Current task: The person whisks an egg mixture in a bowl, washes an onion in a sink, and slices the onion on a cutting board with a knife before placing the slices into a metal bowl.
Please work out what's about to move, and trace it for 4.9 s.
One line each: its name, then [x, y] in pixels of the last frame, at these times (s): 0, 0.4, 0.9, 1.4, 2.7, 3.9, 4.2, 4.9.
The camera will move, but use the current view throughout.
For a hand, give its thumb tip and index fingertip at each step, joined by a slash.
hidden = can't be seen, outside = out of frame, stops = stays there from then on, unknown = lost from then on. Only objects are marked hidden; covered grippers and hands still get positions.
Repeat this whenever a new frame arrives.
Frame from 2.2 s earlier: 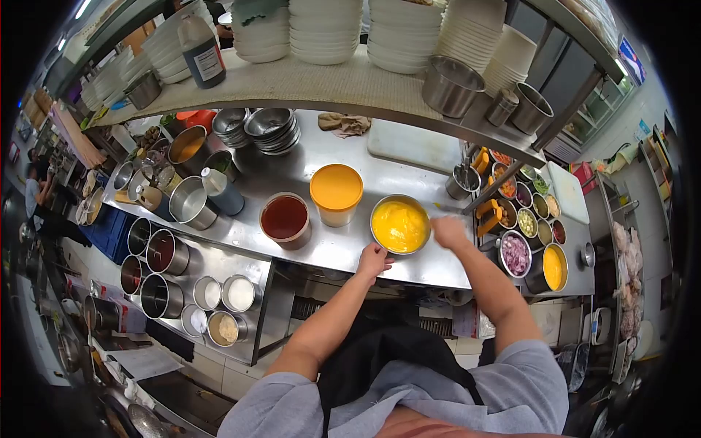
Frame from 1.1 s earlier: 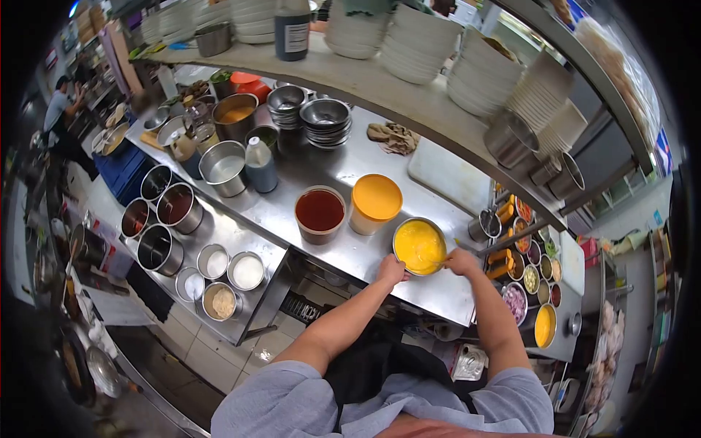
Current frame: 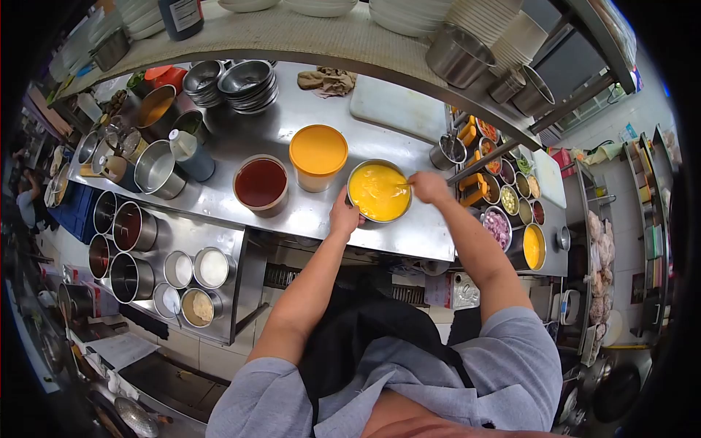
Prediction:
metal fork: [400, 185] [403, 187] [393, 194] [401, 203] [407, 194] [404, 191] [398, 206] [408, 202]
left hand: [357, 209]/[345, 186] [358, 210]/[344, 186] [359, 208]/[345, 185] [362, 213]/[348, 190] [368, 217]/[349, 196] [366, 215]/[347, 192] [368, 215]/[347, 195] [367, 216]/[352, 199]
right hand: [414, 187]/[410, 187] [418, 186]/[411, 184] [408, 200]/[401, 196] [414, 203]/[412, 202] [419, 198]/[420, 199] [412, 192]/[411, 193] [410, 212]/[407, 213] [418, 207]/[414, 207]

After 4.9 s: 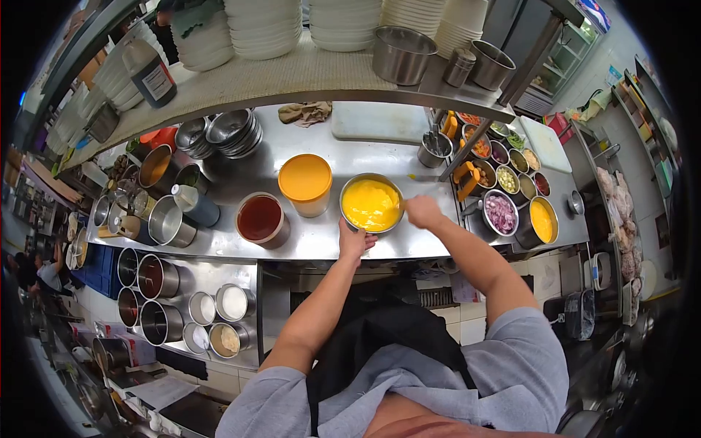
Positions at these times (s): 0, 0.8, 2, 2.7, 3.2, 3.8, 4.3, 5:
metal fork: [398, 207] [393, 183] [399, 201] [397, 212] [397, 204] [397, 202] [386, 199] [396, 197]
left hand: [363, 229]/[347, 216] [360, 244]/[342, 229] [357, 223]/[350, 224] [361, 230]/[357, 231] [358, 223]/[356, 225] [361, 225]/[357, 227] [358, 223]/[355, 224] [365, 229]/[356, 229]
right hand: [410, 210]/[408, 210] [458, 371]/[423, 349] [410, 200]/[411, 189] [409, 210]/[404, 207] [411, 204]/[409, 205] [409, 208]/[407, 208] [401, 201]/[402, 200] [407, 194]/[405, 194]

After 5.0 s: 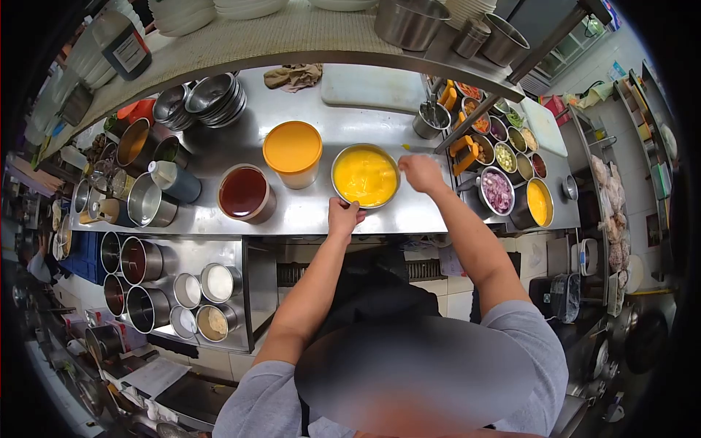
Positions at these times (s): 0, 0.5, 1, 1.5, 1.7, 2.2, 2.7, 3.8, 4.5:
metal fork: [391, 169] [396, 163] [397, 177] [390, 190] [392, 181] [390, 185] [382, 186] hidden hidden
left hand: [357, 203]/[347, 202] [349, 199]/[345, 198] [363, 215]/[350, 206] [348, 203]/[338, 197] [353, 204]/[347, 203] [351, 200]/[345, 199] [371, 290]/[367, 291] [579, 234]/[581, 228] [581, 240]/[576, 224]
right hand: [404, 167]/[401, 166] [410, 168]/[408, 168] [409, 174]/[409, 174] [403, 186]/[404, 186] [401, 180]/[399, 179] [408, 196]/[405, 195] [480, 323]/[480, 320] [534, 363]/[532, 360] [598, 290]/[596, 287]

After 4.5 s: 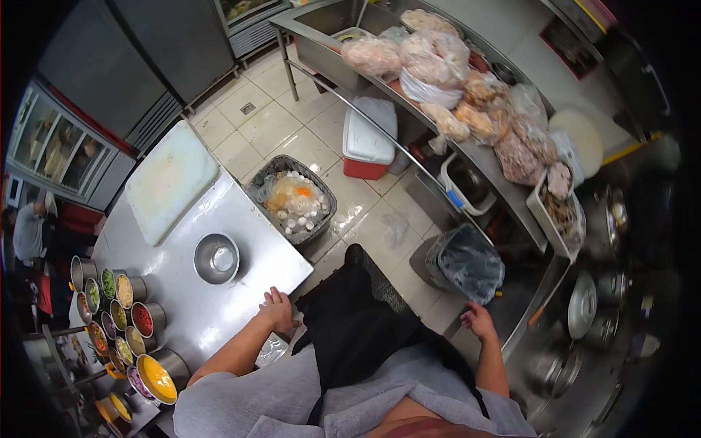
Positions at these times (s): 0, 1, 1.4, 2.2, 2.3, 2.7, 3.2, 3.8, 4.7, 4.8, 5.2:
left hand: [299, 323]/[281, 294] [268, 197]/[232, 201] [242, 175]/[229, 191] [196, 147]/[196, 168] [205, 134]/[206, 154] [174, 118]/[172, 132] [144, 134]/[143, 141] [138, 219]/[138, 226] [141, 234]/[143, 244] stops
right hand: [468, 314]/[465, 303] [385, 89]/[375, 91] [311, 48]/[303, 49] [272, 48]/[271, 49] [257, 49]/[256, 51] [135, 76]/[134, 79] [146, 107]/[145, 115] [137, 149]/[139, 155] [143, 141]/[145, 145] stops

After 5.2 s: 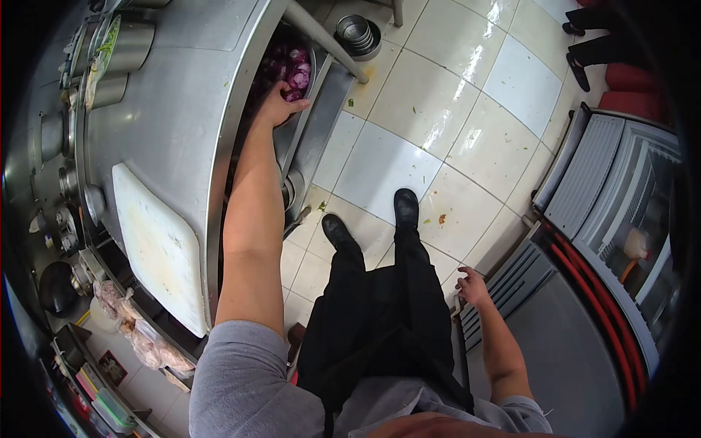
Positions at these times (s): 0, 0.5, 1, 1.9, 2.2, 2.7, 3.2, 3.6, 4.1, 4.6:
peeled red onion: hidden [219, 271] [189, 427] [217, 425] [226, 422] [215, 409] [219, 418] [216, 407] [214, 399] [176, 381]
left hand: [309, 103]/[287, 90] [251, 245]/[264, 213] [201, 413]/[196, 397] [219, 422]/[221, 417] [226, 416]/[229, 416] [215, 406]/[215, 404] [224, 417]/[221, 414] [219, 405]/[218, 403] [212, 397]/[212, 397] [180, 373]/[174, 368]
right hand: [459, 281]/[459, 270] [457, 265]/[455, 251] [287, 326]/[277, 308] [215, 353]/[215, 349] [206, 364]/[209, 362] [211, 397]/[214, 396] [219, 415]/[223, 411] [210, 400]/[209, 397] [202, 366]/[199, 357] [376, 375]/[382, 366]

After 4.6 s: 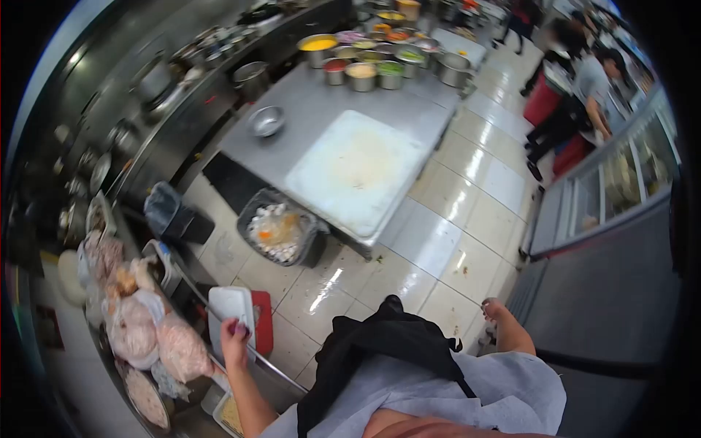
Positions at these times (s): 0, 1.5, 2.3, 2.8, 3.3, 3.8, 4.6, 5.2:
peeled red onion: [239, 330] [444, 82] [445, 67] [439, 60] [378, 149] [372, 173] hidden hidden
chef's knife with yellow handle: hidden hidden [495, 58] [443, 64] [413, 116] [349, 219] [240, 346] [214, 432]
left hand: [242, 328]/[235, 319] [445, 101]/[433, 94] [430, 72]/[429, 75] [429, 67]/[419, 70] [382, 163]/[359, 157] [356, 323]/[343, 326] [246, 428]/[239, 427] outside
right hand: [482, 307]/[481, 305] [463, 50]/[462, 47] [504, 68]/[500, 66] [456, 73]/[454, 74] [430, 122]/[420, 122] [367, 221]/[355, 220] [258, 338]/[257, 333] [214, 432]/[217, 430]

